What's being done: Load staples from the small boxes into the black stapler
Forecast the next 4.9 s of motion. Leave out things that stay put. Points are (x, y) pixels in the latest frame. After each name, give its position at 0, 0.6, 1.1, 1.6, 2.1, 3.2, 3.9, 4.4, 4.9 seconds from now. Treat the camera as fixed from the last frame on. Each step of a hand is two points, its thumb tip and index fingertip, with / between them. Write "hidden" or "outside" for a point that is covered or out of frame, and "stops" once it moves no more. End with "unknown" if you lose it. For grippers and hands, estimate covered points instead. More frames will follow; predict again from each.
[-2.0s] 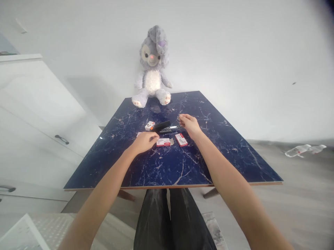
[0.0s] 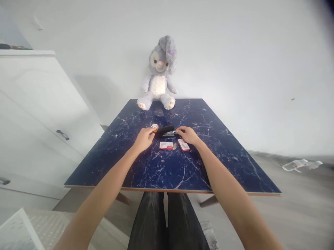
black stapler: (165, 131) (166, 130) (168, 131) (169, 129) (171, 130) (172, 131) (172, 136) stops
red and white staple box: (166, 146) (166, 146) (166, 146) (166, 146) (166, 146) (166, 146) (164, 139) (160, 135) (159, 136)
left hand: (153, 133)/(157, 129) (152, 134)/(157, 129) (154, 135)/(157, 128) (155, 136)/(157, 129) (155, 135)/(156, 131) (157, 137)/(158, 132) (165, 143)/(166, 130) (162, 140)/(165, 129) (162, 138)/(163, 128)
right hand: (177, 130)/(176, 132) (176, 132)/(175, 133) (183, 131)/(180, 127) (178, 135)/(174, 125) (179, 134)/(174, 126) (176, 133)/(174, 130) (173, 133)/(172, 130) (167, 131)/(167, 130) (166, 130)/(165, 132)

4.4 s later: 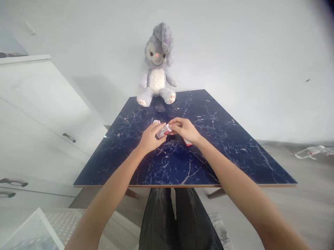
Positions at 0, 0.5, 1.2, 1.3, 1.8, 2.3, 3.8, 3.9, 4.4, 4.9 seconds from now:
red and white staple box: (162, 131) (161, 132) (150, 132) (150, 131) (151, 132) (162, 136) (169, 141) stops
red and white staple box: (188, 142) (188, 142) (188, 142) (188, 142) (189, 141) (186, 135) (169, 135) stops
red and white staple box: (152, 135) (152, 135) (152, 135) (152, 135) (157, 138) (162, 141) (170, 144) stops
small white patterned box: (157, 122) (157, 122) (157, 122) (157, 122) (157, 122) (157, 122) (157, 122) (157, 122) (159, 125) (167, 128)
left hand: (165, 136)/(167, 124) (165, 134)/(165, 123) (154, 135)/(151, 127) (151, 135)/(152, 128) (155, 138)/(153, 130) (165, 146)/(163, 137) (171, 141)/(170, 127) (171, 143)/(170, 127) (162, 129)/(161, 119) (164, 135)/(165, 123)
right hand: (169, 127)/(169, 126) (168, 125)/(167, 128) (180, 119)/(179, 123) (181, 119)/(179, 123) (180, 137)/(183, 133) (186, 140)/(183, 131) (173, 126)/(174, 129) stops

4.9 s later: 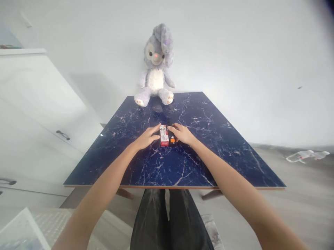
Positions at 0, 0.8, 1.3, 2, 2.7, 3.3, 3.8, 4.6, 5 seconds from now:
black stapler: (172, 136) (200, 122) (221, 117) (218, 116) stops
red and white staple box: (164, 143) (192, 129) (212, 121) stops
red and white staple box: (164, 138) (192, 125) (212, 117) stops
red and white staple box: (164, 145) (193, 132) (213, 124) stops
small white patterned box: (163, 129) (192, 119) (212, 112) (207, 114) stops
left hand: (159, 136)/(161, 124) (194, 134)/(187, 113) (215, 127)/(208, 108) (160, 118)/(160, 116) (164, 119)/(163, 120) (161, 118)/(162, 117) (164, 120)/(165, 120) (164, 123)/(166, 123) (119, 127)/(120, 127)
right hand: (168, 128)/(170, 130) (197, 116)/(198, 120) (225, 110)/(228, 109) (174, 116)/(172, 113) (170, 120)/(171, 118) (170, 120)/(171, 120) (175, 119)/(173, 118) (179, 123)/(176, 122) (226, 115)/(231, 112)

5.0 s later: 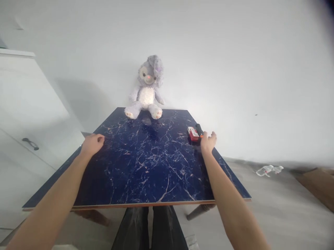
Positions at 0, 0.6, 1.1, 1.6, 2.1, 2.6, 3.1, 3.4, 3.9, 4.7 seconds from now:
black stapler: (200, 132) (165, 129) (114, 136) (119, 139) (120, 139) (121, 139) (121, 138) (121, 145) stops
red and white staple box: (194, 138) (159, 139) (108, 140) (108, 138) (108, 137) (108, 140) (109, 135) (115, 134) (114, 134) (119, 136)
red and white staple box: (194, 133) (159, 134) (108, 136) (107, 135) (106, 135) (98, 137) hidden hidden hidden hidden
red and white staple box: (194, 140) (159, 141) hidden hidden hidden (108, 143) hidden hidden hidden hidden
small white patterned box: (191, 130) (159, 129) (113, 131) (117, 131) stops
left hand: (105, 138)/(106, 138) (100, 134)/(104, 137) (103, 135)/(104, 132) (106, 141)/(104, 133) (106, 139)/(106, 135) (98, 137)/(97, 136) (104, 135)/(110, 137) (113, 139)/(113, 133) (112, 135)/(108, 132) (113, 135)/(115, 135)
right hand: (206, 132)/(210, 130) (165, 131)/(167, 132) (117, 133)/(122, 130) (137, 137)/(134, 132) (133, 142)/(130, 138) (139, 138)/(137, 136) (143, 132)/(144, 133) (140, 134)/(140, 134) (134, 134)/(134, 133) (129, 136)/(128, 135)

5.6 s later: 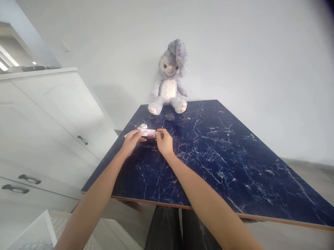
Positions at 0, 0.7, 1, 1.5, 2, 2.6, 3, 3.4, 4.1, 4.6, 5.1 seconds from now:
black stapler: (149, 140) (149, 140) (149, 140) (149, 140) (149, 140) (149, 140) (149, 140) (147, 136) (147, 136) (147, 136) (143, 136)
red and white staple box: (148, 133) (150, 134) (147, 132) (147, 132) (149, 133) (149, 134) (147, 134) (132, 134) (131, 144) (130, 152) (130, 152)
red and white staple box: (128, 135) (128, 135) (128, 135) (128, 135) (128, 135) (128, 135) (128, 135) (128, 135) (128, 135) (135, 136) (132, 136)
left hand: (143, 133)/(143, 134) (145, 133)/(145, 134) (141, 131)/(141, 132) (144, 132)/(143, 134) (146, 135)/(144, 133) (147, 137)/(146, 132) (147, 139)/(148, 131) (138, 132)/(134, 126) (144, 143)/(144, 134) (130, 133)/(132, 132) (139, 140)/(138, 134)
right hand: (158, 132)/(156, 131) (160, 133)/(158, 131) (161, 131)/(160, 130) (158, 131)/(157, 130) (159, 129)/(160, 130) (159, 131)/(159, 129) (154, 135)/(152, 133) (163, 135)/(164, 128) (158, 139)/(163, 128) (158, 140)/(160, 131) (158, 139)/(161, 131)

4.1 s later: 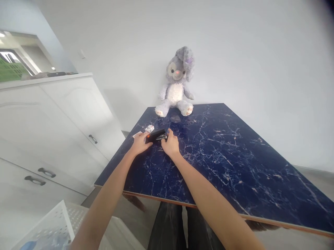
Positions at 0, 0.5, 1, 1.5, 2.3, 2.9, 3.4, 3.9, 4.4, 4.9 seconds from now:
red and white staple box: (141, 143) (141, 150) stops
red and white staple box: (137, 135) (143, 136) (141, 136) (144, 135) (141, 136) (142, 138) (143, 137) (147, 135) (150, 137) (162, 140)
left hand: (151, 143)/(151, 135) (138, 134)/(140, 133) (146, 140)/(146, 135) (144, 136)/(145, 136) (141, 139)/(141, 133) (144, 141)/(142, 137) (145, 135)/(144, 131) (150, 135)/(150, 130) (153, 142)/(152, 135) (148, 150)/(147, 142)
right hand: (165, 140)/(169, 129) (164, 141)/(166, 132) (164, 140)/(167, 132) (163, 142)/(166, 134) (161, 142)/(161, 138) (164, 142)/(165, 132) (167, 138)/(168, 136) (168, 137)/(169, 136) (169, 137)/(169, 135) (161, 144)/(170, 123)

